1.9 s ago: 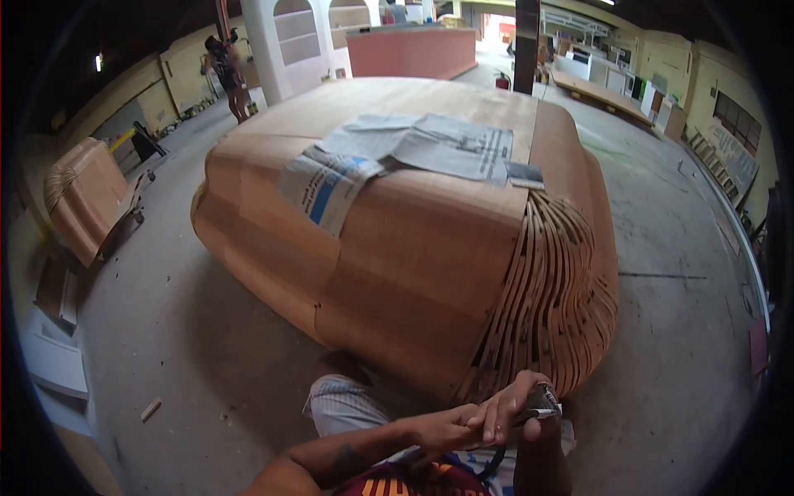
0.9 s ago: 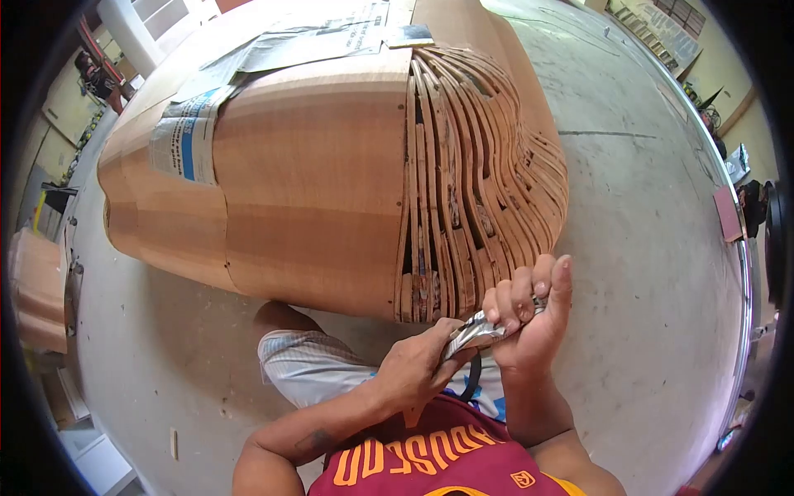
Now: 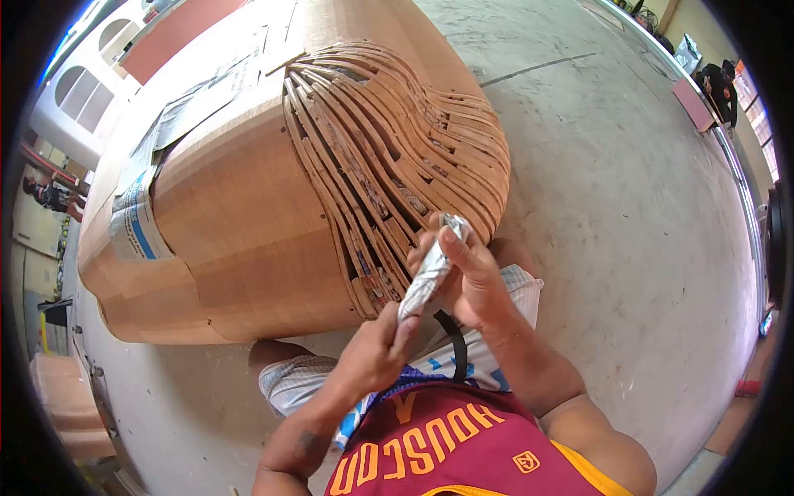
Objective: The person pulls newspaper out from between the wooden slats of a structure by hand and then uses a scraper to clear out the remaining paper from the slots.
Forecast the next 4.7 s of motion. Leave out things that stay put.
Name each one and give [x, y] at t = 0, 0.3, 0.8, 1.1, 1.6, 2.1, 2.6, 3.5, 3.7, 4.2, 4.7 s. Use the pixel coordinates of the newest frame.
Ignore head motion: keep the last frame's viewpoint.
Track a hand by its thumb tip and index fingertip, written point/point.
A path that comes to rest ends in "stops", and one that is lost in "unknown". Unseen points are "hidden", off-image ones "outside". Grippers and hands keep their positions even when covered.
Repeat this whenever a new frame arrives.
twisted newspaper strip: [427, 275] [397, 302] [382, 358] [405, 366] [388, 305] [377, 329] [371, 328] [342, 395] [330, 388] [274, 364] [304, 365]
left hand: [411, 318]/[400, 320] [379, 337]/[381, 369] [384, 377]/[352, 371] [376, 384]/[387, 352] [367, 317]/[382, 337] [356, 357]/[331, 340] [346, 351]/[316, 348] [328, 395]/[271, 377] [319, 376]/[246, 359] [194, 344]/[200, 355] [185, 329]/[230, 345]
right hand: [448, 232]/[445, 221] [399, 340]/[380, 309] [395, 372]/[408, 343] [406, 384]/[426, 364] [409, 304]/[393, 272] [420, 334]/[420, 319] [418, 335]/[410, 305] [408, 408]/[433, 422] [395, 401]/[407, 428] [349, 377]/[332, 348] [349, 380]/[357, 396]

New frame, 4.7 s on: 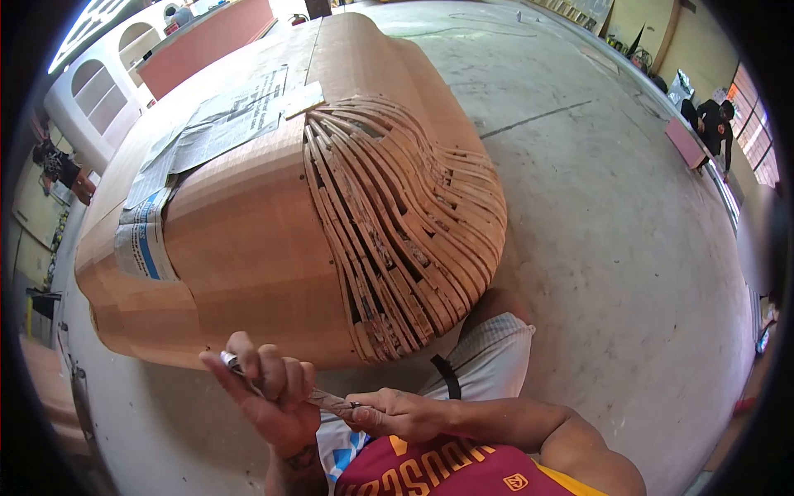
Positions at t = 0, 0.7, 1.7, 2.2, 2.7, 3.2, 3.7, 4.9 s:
twisted newspaper strip: [316, 397] [384, 247] [394, 232] [389, 227] [400, 217] [396, 210] [391, 220] [380, 208]
left hand: [205, 355]/[250, 374] [306, 172]/[342, 194] [382, 179]/[355, 168] [379, 170]/[362, 156] [400, 160]/[376, 144] [395, 161]/[375, 143] [374, 166]/[358, 143] [377, 173]/[363, 147]
right hand: [356, 413]/[360, 429] [411, 281]/[406, 267] [408, 266]/[425, 238] [415, 276]/[422, 270] [413, 270]/[425, 252] [404, 262]/[421, 240] [409, 267]/[418, 243] [406, 257]/[411, 246]

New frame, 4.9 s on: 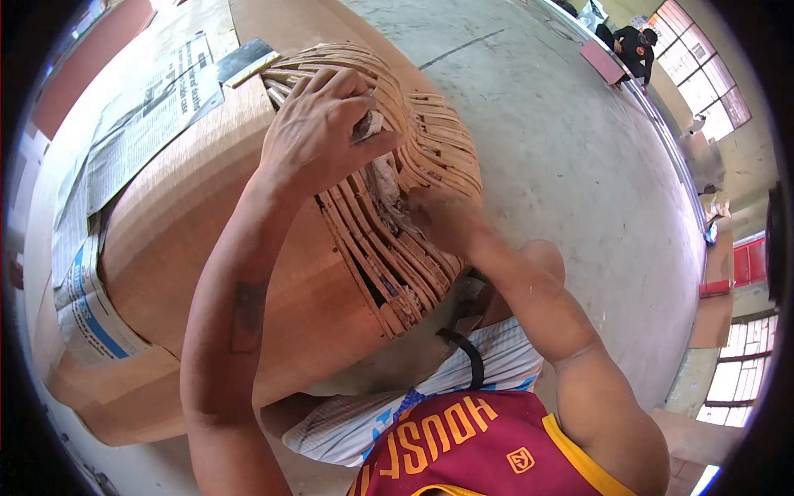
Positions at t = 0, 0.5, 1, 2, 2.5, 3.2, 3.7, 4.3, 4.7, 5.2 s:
twisted newspaper strip: [383, 174] [387, 162] [386, 175] [387, 183] [380, 204] [383, 198] [391, 189] [391, 189] [359, 149] [353, 147]
metal scraper with wooden grip: [247, 62] [247, 62] [247, 62] [247, 62] [235, 65] [455, 55] [439, 222] [427, 227] [431, 221] [427, 220]
left hand: [393, 134]/[363, 105] [366, 132]/[372, 98] [362, 152]/[377, 128] [372, 168]/[372, 139] [365, 168]/[374, 125] [371, 160]/[370, 125] [359, 159]/[366, 129] [361, 163]/[377, 127] [397, 211]/[410, 199] [400, 216]/[404, 206]
right hand: [412, 220]/[412, 206] [412, 218]/[413, 198] [417, 221]/[413, 202] [314, 53]/[309, 42] [252, 71]/[252, 68] [469, 74]/[462, 40] [450, 217]/[444, 199] [433, 232]/[424, 205] [448, 220]/[434, 209] [446, 220]/[436, 208]

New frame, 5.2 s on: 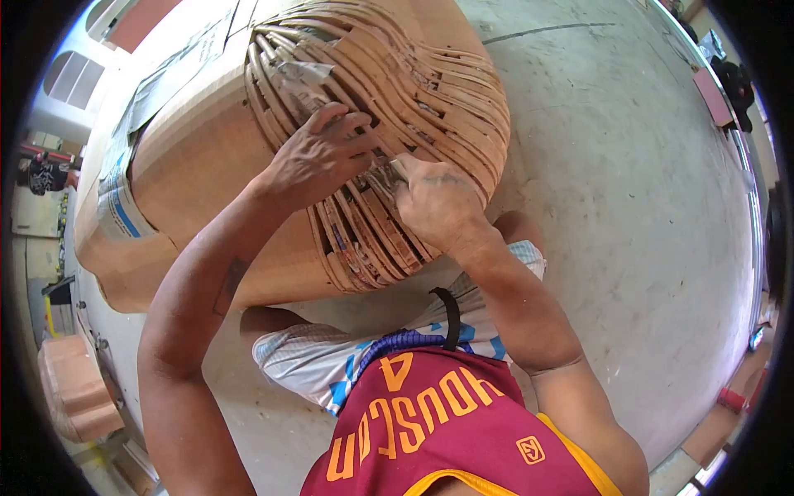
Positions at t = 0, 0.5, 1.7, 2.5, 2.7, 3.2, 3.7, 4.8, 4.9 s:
twisted newspaper strip: [316, 93] [330, 88] [347, 151] [354, 152] [351, 152] [356, 149] [356, 150] [365, 162] [363, 163]
metal scraper with wooden grip: [390, 181] [384, 185] [357, 183] [353, 180] [348, 195] [340, 200] [360, 195] [392, 201] [386, 191]
left hand: [358, 170]/[367, 160] [361, 162]/[362, 163] [348, 133]/[352, 135] [350, 124]/[359, 126] [353, 125]/[359, 125] [353, 123]/[362, 118] [356, 128]/[361, 120] [355, 145]/[363, 122] [352, 144]/[360, 124]
right hand: [403, 185]/[403, 170] [401, 186]/[400, 170] [384, 185]/[392, 170] [374, 177]/[386, 162] [367, 186]/[376, 175] [361, 187]/[369, 172] [386, 180]/[388, 169] [407, 194]/[417, 184] [407, 194]/[414, 182]

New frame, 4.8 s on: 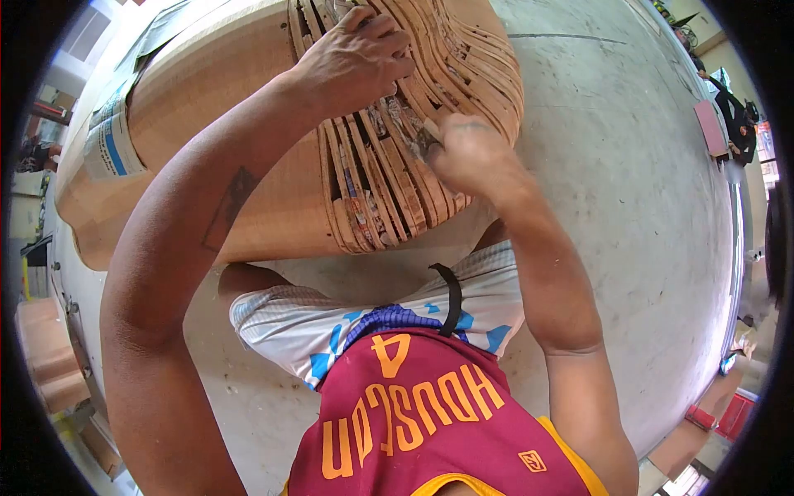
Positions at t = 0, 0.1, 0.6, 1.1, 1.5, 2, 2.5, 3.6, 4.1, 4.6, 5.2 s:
twisted newspaper strip: [395, 105] [394, 106] [386, 106] [394, 104] [382, 85] [376, 77] [378, 79] [377, 76] [377, 80] [380, 88] [329, 39]
metal scraper with wooden grip: [426, 141] [422, 130] [431, 153] [427, 144] [431, 112] [416, 104] [425, 104] [395, 98] [409, 111] [386, 106] [378, 116]
left hand: [388, 88]/[401, 66] [387, 85]/[398, 67] [386, 80]/[390, 70] [390, 86]/[399, 66] [374, 93]/[382, 81] [367, 98]/[377, 88] [378, 91]/[387, 79] [366, 75]/[378, 59] [371, 62]/[377, 45] [386, 59]/[397, 45] [302, 12]/outside
right hand: [438, 140]/[445, 134] [439, 140]/[443, 132] [427, 135]/[423, 125] [435, 140]/[440, 133] [440, 118]/[441, 108] [427, 105]/[425, 97] [441, 110]/[433, 98] [411, 104]/[411, 94] [412, 118]/[409, 100] [387, 119]/[390, 97] [381, 120]/[381, 97]

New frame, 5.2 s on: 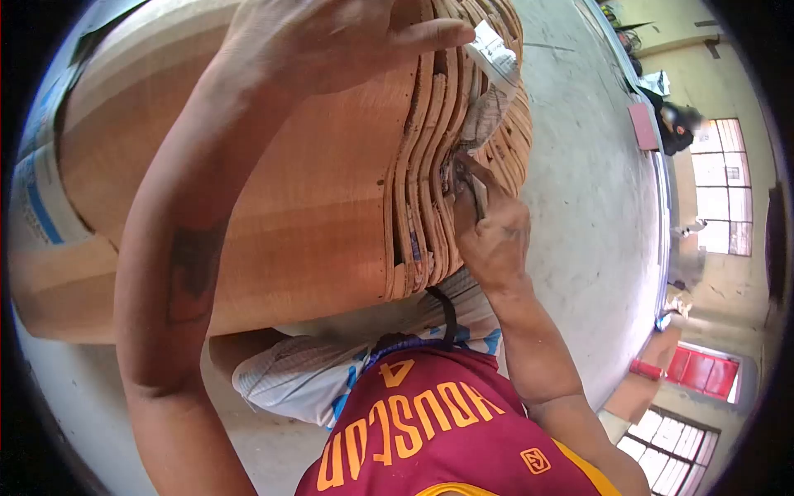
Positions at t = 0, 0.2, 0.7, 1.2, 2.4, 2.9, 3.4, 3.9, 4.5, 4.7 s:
twisted newspaper strip: [489, 105] [481, 102] [483, 103] [490, 115] [485, 114] [488, 117] [491, 119] [506, 144] [491, 133] [488, 125]
metal scraper with wooden grip: [469, 184] [479, 182] [482, 173] [481, 189] [497, 192] [492, 197] [486, 188] [515, 222] [520, 201] [521, 179]
left hand: [463, 45]/outside [464, 35]/outside [452, 30]/outside [471, 38]/outside [448, 31]/outside [460, 29]/outside [465, 30]/outside [475, 141]/[549, 112] [482, 112]/[505, 103] [480, 112]/[505, 101]
right hand: [474, 191]/[472, 161] [481, 189]/[480, 159] [489, 177]/[488, 152] [487, 200]/[481, 168] [502, 193]/[495, 167] [500, 206]/[493, 172] [494, 193]/[492, 166] [519, 230]/[515, 201] [519, 208]/[524, 176] [516, 190]/[523, 159]

